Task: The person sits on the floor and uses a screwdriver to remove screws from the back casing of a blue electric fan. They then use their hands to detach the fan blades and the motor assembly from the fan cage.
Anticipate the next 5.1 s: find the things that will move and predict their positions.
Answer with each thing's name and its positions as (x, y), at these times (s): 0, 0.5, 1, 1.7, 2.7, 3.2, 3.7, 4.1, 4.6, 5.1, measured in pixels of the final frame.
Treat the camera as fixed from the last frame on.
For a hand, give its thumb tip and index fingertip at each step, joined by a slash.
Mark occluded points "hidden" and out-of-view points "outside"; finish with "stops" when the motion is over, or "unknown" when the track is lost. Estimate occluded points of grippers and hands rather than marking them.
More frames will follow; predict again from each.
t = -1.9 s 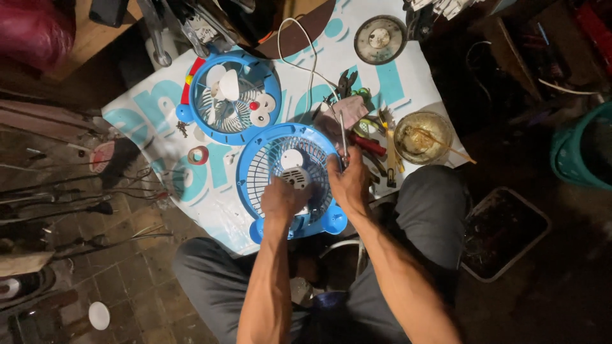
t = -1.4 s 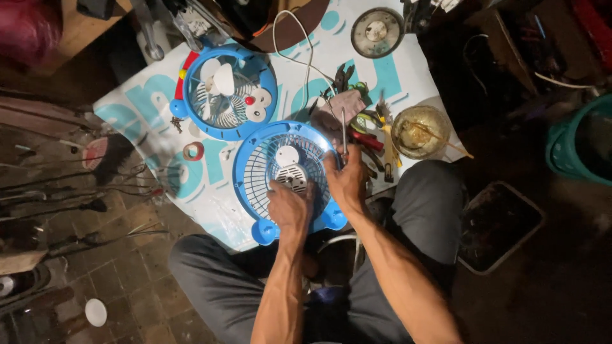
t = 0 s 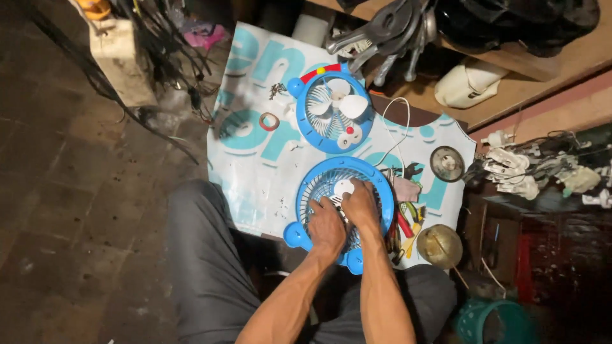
left hand: (346, 221)/(328, 208) (349, 225)/(326, 206) (349, 223)/(325, 206) (339, 212)/(331, 210) (299, 205)/(296, 195) (301, 203)/(300, 193) (304, 205)/(302, 195) (307, 207)/(302, 197) (304, 206)/(302, 199) (356, 192)/(333, 192)
right hand: (346, 195)/(351, 181) (349, 195)/(351, 180) (339, 189)/(344, 177) (337, 184)/(342, 179) (312, 223)/(353, 209) (313, 218)/(346, 212) (318, 213)/(350, 213) (317, 211)/(352, 208) (317, 212)/(356, 206) (352, 206)/(359, 213)

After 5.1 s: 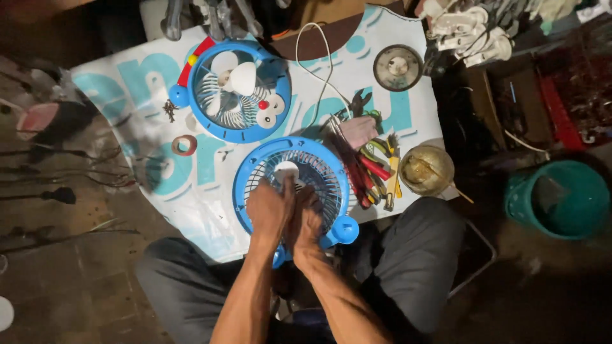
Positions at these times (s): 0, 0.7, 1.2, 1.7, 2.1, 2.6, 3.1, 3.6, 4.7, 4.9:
left hand: (290, 178)/(272, 188) (299, 180)/(272, 172) (297, 172)/(284, 161) (295, 170)/(289, 162) (293, 169)/(283, 166) (288, 172)/(282, 166) (283, 171)/(272, 173) (285, 174)/(268, 180) (283, 161)/(270, 173) (283, 160)/(270, 174)
right hand: (297, 192)/(309, 193) (301, 203)/(312, 185) (300, 198)/(307, 193) (299, 197)/(308, 196) (295, 196)/(302, 196) (305, 193)/(312, 196) (298, 201)/(303, 186) (304, 205)/(308, 192) (308, 203)/(309, 193) (310, 201)/(310, 193)

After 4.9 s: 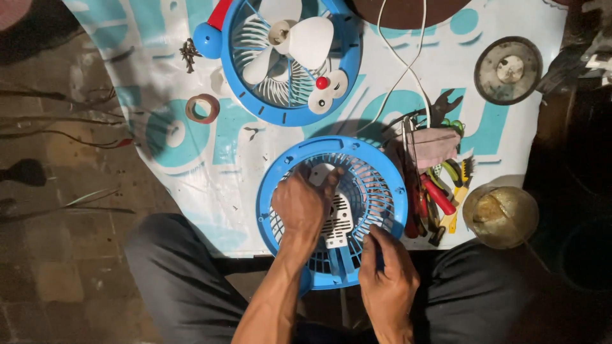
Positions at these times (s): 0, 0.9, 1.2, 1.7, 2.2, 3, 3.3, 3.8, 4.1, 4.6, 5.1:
left hand: (338, 169)/(314, 180) (342, 171)/(315, 182) (341, 172)/(315, 177) (340, 172)/(314, 178) (337, 168)/(310, 193) (337, 182)/(315, 179) (337, 181)/(314, 181) (338, 183)/(314, 179) (337, 186)/(312, 181) (338, 188)/(314, 185) (321, 184)/(318, 185)
right hand: (368, 240)/(372, 230) (396, 251)/(406, 243) (388, 246)/(400, 240) (383, 246)/(391, 240) (377, 256)/(387, 254) (335, 225)/(333, 216) (330, 222)/(334, 222) (333, 222)/(335, 227) (330, 220)/(330, 220) (331, 224)/(329, 227) (330, 224)/(331, 226)

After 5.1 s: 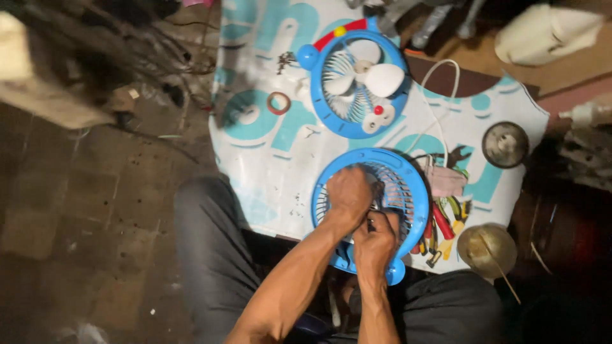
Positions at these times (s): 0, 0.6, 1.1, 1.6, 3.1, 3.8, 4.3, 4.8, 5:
left hand: (366, 180)/(360, 182) (374, 183)/(360, 181) (368, 184)/(353, 178) (357, 181)/(342, 178) (376, 191)/(354, 182) (377, 190)/(354, 185) (374, 193)/(360, 187) (386, 198)/(362, 182) (382, 196)/(363, 189)
right hand: (363, 214)/(365, 215) (368, 216)/(364, 212) (313, 187)/(315, 182) (299, 200)/(299, 199) (321, 195)/(317, 192) (381, 189)/(380, 186) (393, 203)/(392, 195) (393, 205)/(389, 196) (393, 205)/(388, 192)

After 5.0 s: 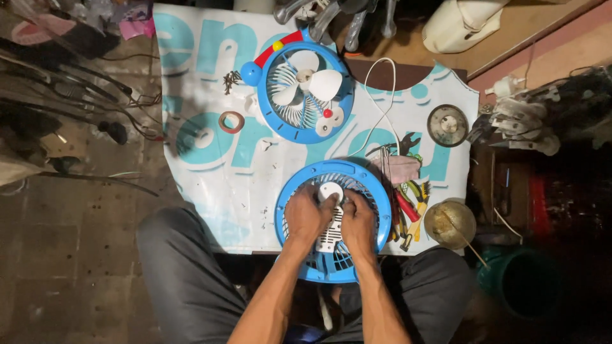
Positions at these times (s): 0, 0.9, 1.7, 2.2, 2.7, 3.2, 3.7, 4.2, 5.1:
left hand: (337, 197)/(320, 192) (333, 210)/(321, 182) (336, 207)/(316, 186) (340, 203)/(320, 183) (340, 195)/(316, 187) (330, 191)/(318, 188) (327, 193)/(318, 191) (321, 195)/(313, 190) (321, 196)/(311, 191)
right hand: (351, 202)/(345, 191) (343, 198)/(335, 190) (344, 198)/(335, 186) (346, 199)/(335, 186) (346, 198)/(333, 187) (347, 200)/(335, 187) (332, 187)/(328, 182) (325, 186)/(320, 179) (324, 188)/(305, 180)

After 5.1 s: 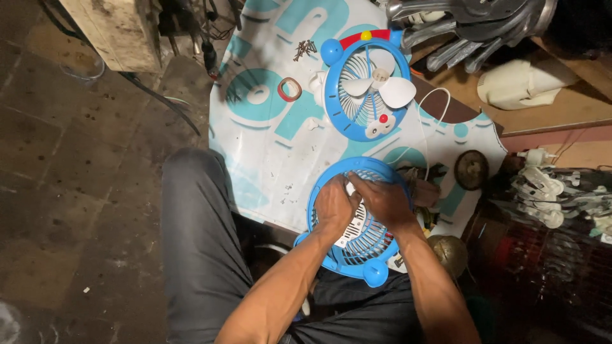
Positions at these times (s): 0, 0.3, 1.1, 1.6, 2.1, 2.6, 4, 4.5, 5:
red-handled screwdriver: hidden hidden hidden hidden hidden hidden (418, 224) (424, 227) (432, 212)
left hand: (355, 195)/(345, 187) (356, 195)/(345, 187) (356, 195)/(346, 189) (355, 195)/(346, 188) (356, 195)/(346, 186) (356, 195)/(347, 187) (367, 199)/(353, 192) (367, 201)/(353, 194) (362, 198)/(354, 190)
right hand: (361, 189)/(348, 175) (358, 186)/(352, 176) (355, 187)/(360, 181) (357, 185)/(362, 183) (358, 184)/(361, 181) (357, 186)/(361, 181) (411, 237)/(410, 227) (426, 240)/(431, 237) (431, 216)/(461, 205)

